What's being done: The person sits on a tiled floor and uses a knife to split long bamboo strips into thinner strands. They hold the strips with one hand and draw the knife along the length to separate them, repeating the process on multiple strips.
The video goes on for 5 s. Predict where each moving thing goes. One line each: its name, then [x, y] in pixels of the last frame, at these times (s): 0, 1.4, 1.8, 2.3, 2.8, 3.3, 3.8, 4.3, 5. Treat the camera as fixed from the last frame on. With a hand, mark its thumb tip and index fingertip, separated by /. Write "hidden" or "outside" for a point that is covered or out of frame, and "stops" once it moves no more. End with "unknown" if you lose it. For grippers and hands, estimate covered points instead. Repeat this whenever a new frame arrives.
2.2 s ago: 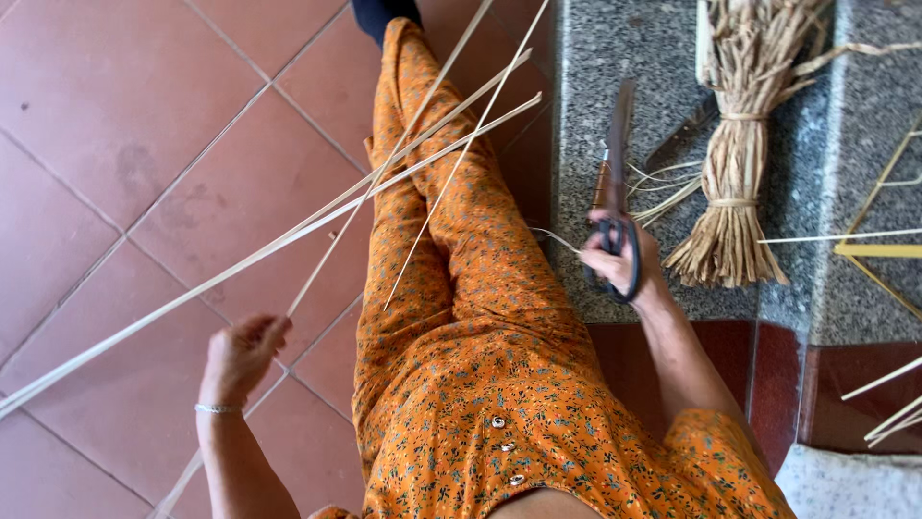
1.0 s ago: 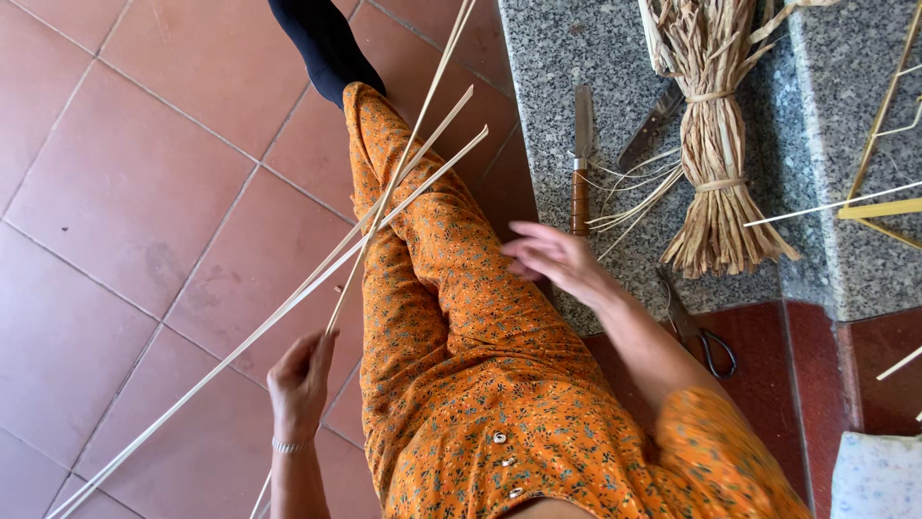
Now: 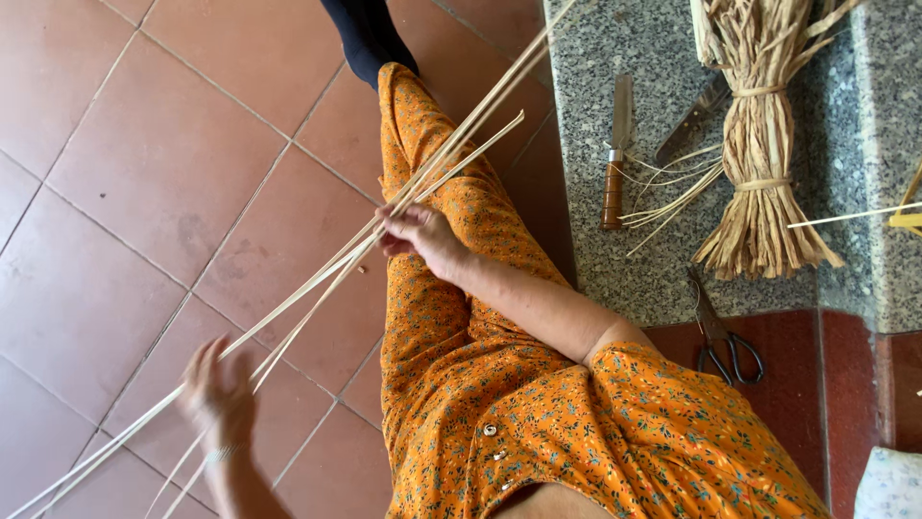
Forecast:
wooden-handled knife: [617, 154] [617, 154] [617, 154] [617, 154] [601, 156] [606, 162] [429, 280] [402, 311] [412, 318]
thin bamboo strip: [401, 209] [382, 247] [381, 265] [409, 269] [396, 276] [375, 289] [380, 295] [377, 297] [387, 325]
thin bamboo strip: [389, 219] [370, 257] [349, 247] stops
left hand: [243, 338]/[222, 325] [279, 339]/[269, 305] [393, 261]/[390, 255] [404, 280]/[404, 277] [404, 270]/[405, 271] [378, 274]/[386, 271] [381, 282]/[386, 282] [377, 307]/[385, 300] [390, 335]/[391, 324]
right hand: [380, 212]/[372, 214] [471, 187]/[469, 183] [481, 194]/[480, 185] [495, 177]/[496, 172] [594, 140]/[612, 121] [601, 134]/[606, 140] [427, 260]/[412, 245] [391, 299]/[382, 284] [405, 307]/[398, 301]

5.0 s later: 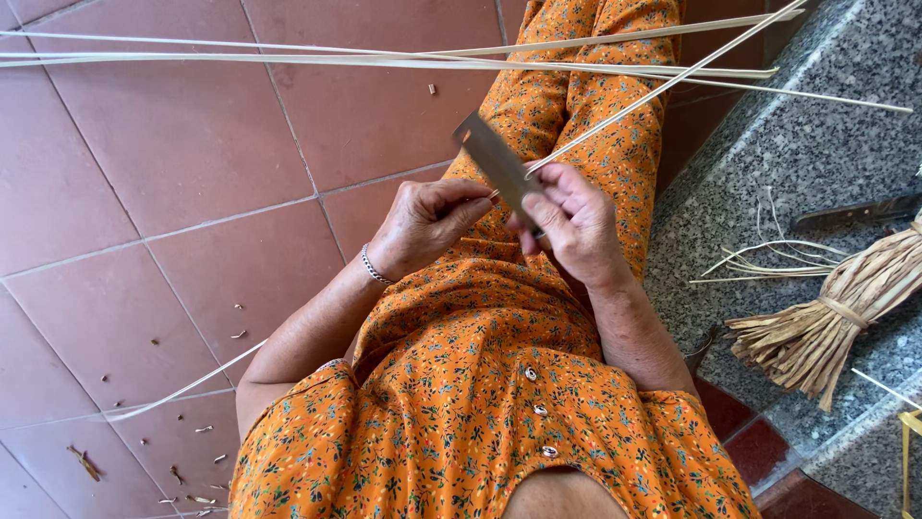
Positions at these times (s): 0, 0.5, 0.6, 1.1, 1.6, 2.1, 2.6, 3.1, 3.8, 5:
wooden-handled knife: [530, 213] [535, 218] [541, 212] [566, 198] [673, 153] [563, 202] [572, 201] [653, 175] [838, 148] [582, 200]
thin bamboo strip: [490, 196] [478, 203] [479, 204] [467, 213] [436, 220] [472, 197] [493, 202] [472, 215] [423, 212] [517, 183]
left hand: [486, 209]/[490, 197] [473, 212]/[478, 206] [473, 214]/[478, 206] [453, 227]/[460, 218] [403, 234]/[413, 231] [460, 207]/[467, 198] [484, 213]/[486, 205] [442, 230]/[442, 227] [405, 223]/[407, 223] [497, 198]/[497, 192]
right hand: [530, 196]/[521, 182] [528, 193]/[524, 176] [538, 189]/[535, 173] [567, 173]/[567, 157] [678, 120]/[678, 109] [563, 182]/[563, 161] [575, 182]/[575, 166] [660, 147]/[661, 137] [883, 97]/[886, 99] [585, 174]/[576, 151]

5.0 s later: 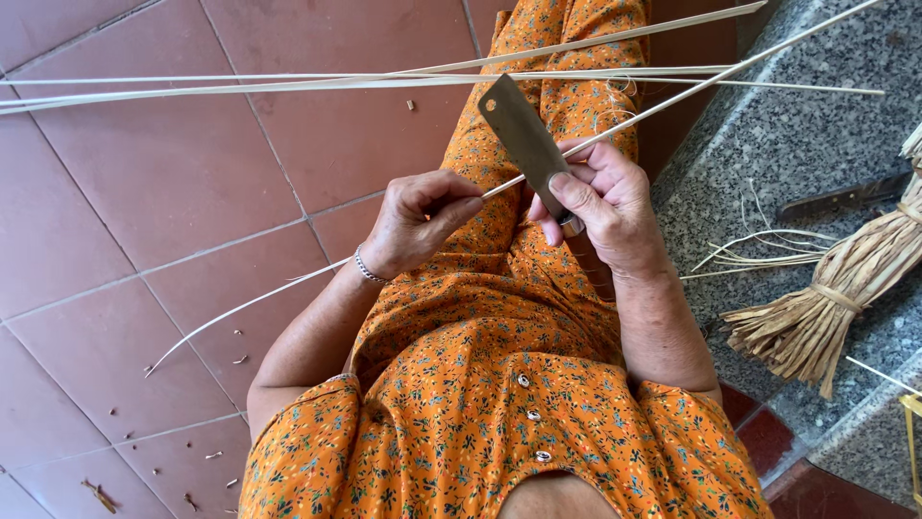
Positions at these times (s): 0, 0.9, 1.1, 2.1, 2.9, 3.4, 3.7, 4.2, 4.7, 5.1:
wooden-handled knife: [560, 202] [674, 164] [706, 149] [662, 149] [500, 229] [530, 216] [546, 207] [599, 175] [638, 151] [634, 155]
thin bamboo strip: [497, 190] [475, 208] [464, 202] [491, 180] [486, 188] [479, 205] [481, 210] [488, 211] [491, 202] [452, 199]
left hand: [479, 207]/[479, 200] [414, 229]/[414, 226] [401, 229]/[398, 226] [425, 212]/[435, 218] [463, 214]/[477, 202] [455, 230]/[471, 222] [445, 240]/[461, 232] [430, 254]/[444, 246] [403, 255]/[419, 253] [414, 235]/[427, 227]
right hand: [560, 176]/[550, 155] [683, 131]/[676, 127] [719, 118]/[714, 116] [670, 113]/[672, 103] [497, 211]/[484, 189] [527, 193]/[521, 169] [542, 183]/[536, 164] [597, 149]/[595, 137] [651, 120]/[649, 111] [632, 139]/[630, 78]

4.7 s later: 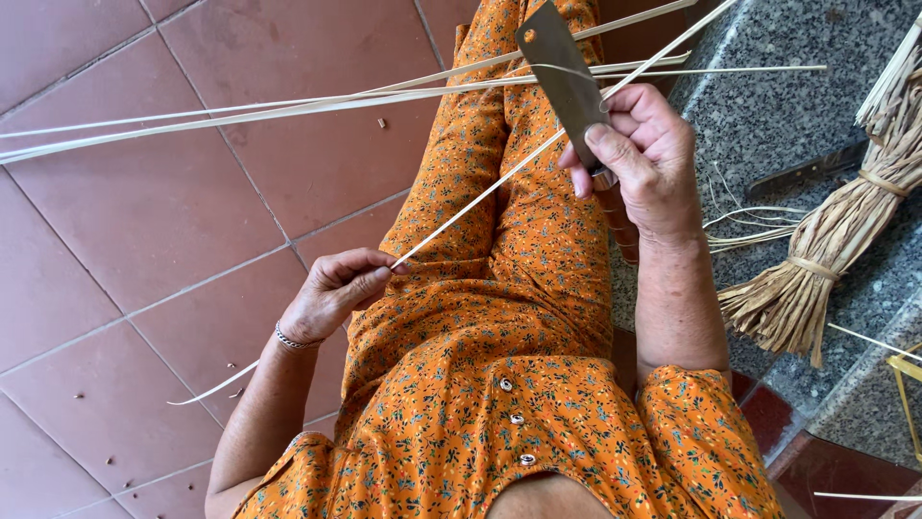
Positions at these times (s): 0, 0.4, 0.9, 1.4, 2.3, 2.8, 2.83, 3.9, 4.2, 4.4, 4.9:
wooden-handled knife: [594, 151] [589, 155] [495, 217] [527, 193] [600, 148] [616, 143] [602, 150] [577, 169] [610, 155] [584, 169] [542, 196]
thin bamboo strip: [461, 213] [425, 214] [432, 221] [439, 219] [449, 213] [444, 216] [447, 213] [444, 220] [425, 233] [410, 232] [395, 252]
left hand: [382, 273]/[399, 270] [392, 252]/[404, 243] [414, 241]/[420, 224] [405, 252]/[411, 234] [392, 259]/[397, 243] [384, 262]/[392, 248] [392, 258]/[399, 243] [427, 239]/[428, 232] [401, 252]/[402, 247] [410, 242]/[411, 236] [451, 226]/[452, 221]
right hand: [601, 121]/[599, 113] [585, 141]/[577, 85] [489, 196]/[481, 181] [519, 173]/[514, 155] [596, 121]/[598, 107] [614, 112]/[618, 105] [600, 122]/[602, 113] [576, 145]/[575, 135] [612, 128]/[614, 114] [584, 143]/[583, 126] [543, 174]/[542, 163]

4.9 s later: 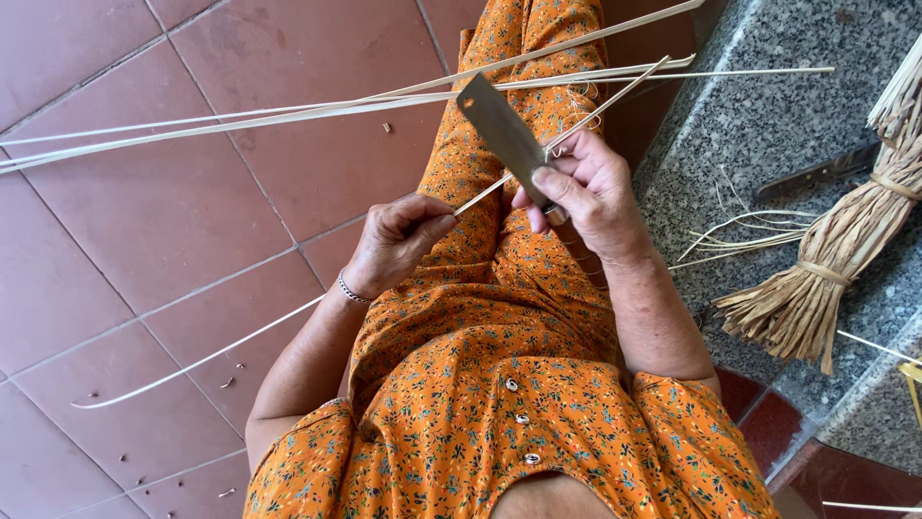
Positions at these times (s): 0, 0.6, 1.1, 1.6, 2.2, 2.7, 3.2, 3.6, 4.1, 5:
wooden-handled knife: [542, 192] [637, 142] [578, 149] [531, 194] [499, 188] [447, 234] [451, 230] [461, 218] [471, 218] [472, 229]
thin bamboo strip: [396, 251] [330, 268] [252, 197] [166, 162] [434, 130] [439, 156] [453, 151] [455, 157] [473, 152] [472, 154]
left hand: [452, 223]/[452, 218] [405, 232]/[406, 228] [443, 224]/[445, 205] [230, 157]/[245, 143] [412, 180]/[418, 175] [414, 221]/[418, 202] [413, 236]/[412, 227] [403, 246]/[406, 238] [417, 242]/[413, 237] [421, 229]/[431, 219]
right hand: [542, 169]/[541, 159] [642, 117]/[637, 75] [588, 127]/[584, 94] [534, 170]/[516, 125] [489, 164]/[464, 116] [433, 218]/[423, 198] [440, 212]/[432, 195] [450, 195]/[444, 177] [459, 195]/[456, 180] [459, 213]/[441, 184]

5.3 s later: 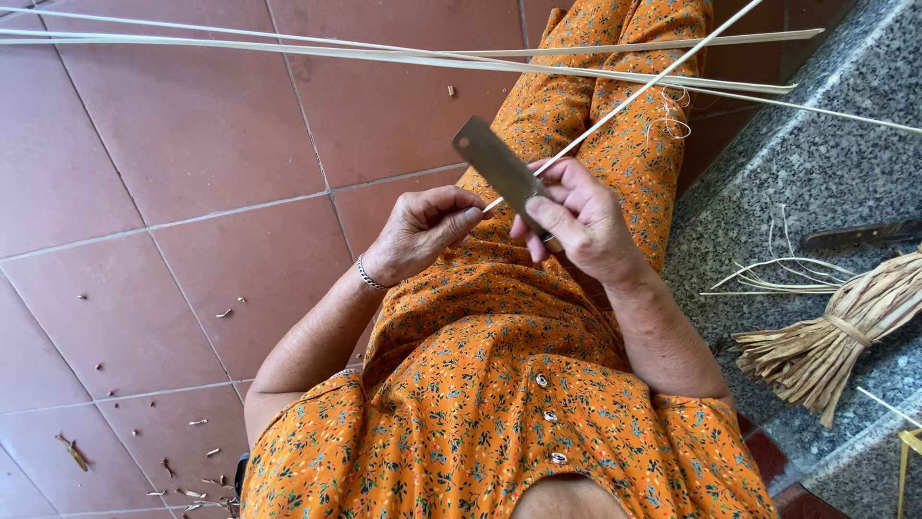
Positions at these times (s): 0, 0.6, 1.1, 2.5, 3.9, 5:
wooden-handled knife: [537, 222] [590, 197] [533, 229] [597, 196] [662, 185] [645, 197]
thin bamboo strip: [565, 150] [551, 170] [557, 165] [544, 184] [544, 194] [530, 203]
left hand: [476, 215]/[487, 211] [452, 234]/[458, 230] [495, 214]/[495, 201] [469, 233]/[468, 225] [453, 239]/[449, 231] [472, 231]/[471, 225]
right hand: [534, 201]/[525, 178] [588, 167]/[591, 146] [529, 205]/[524, 183] [598, 171]/[602, 155] [667, 153]/[674, 143] [649, 168]/[653, 154]

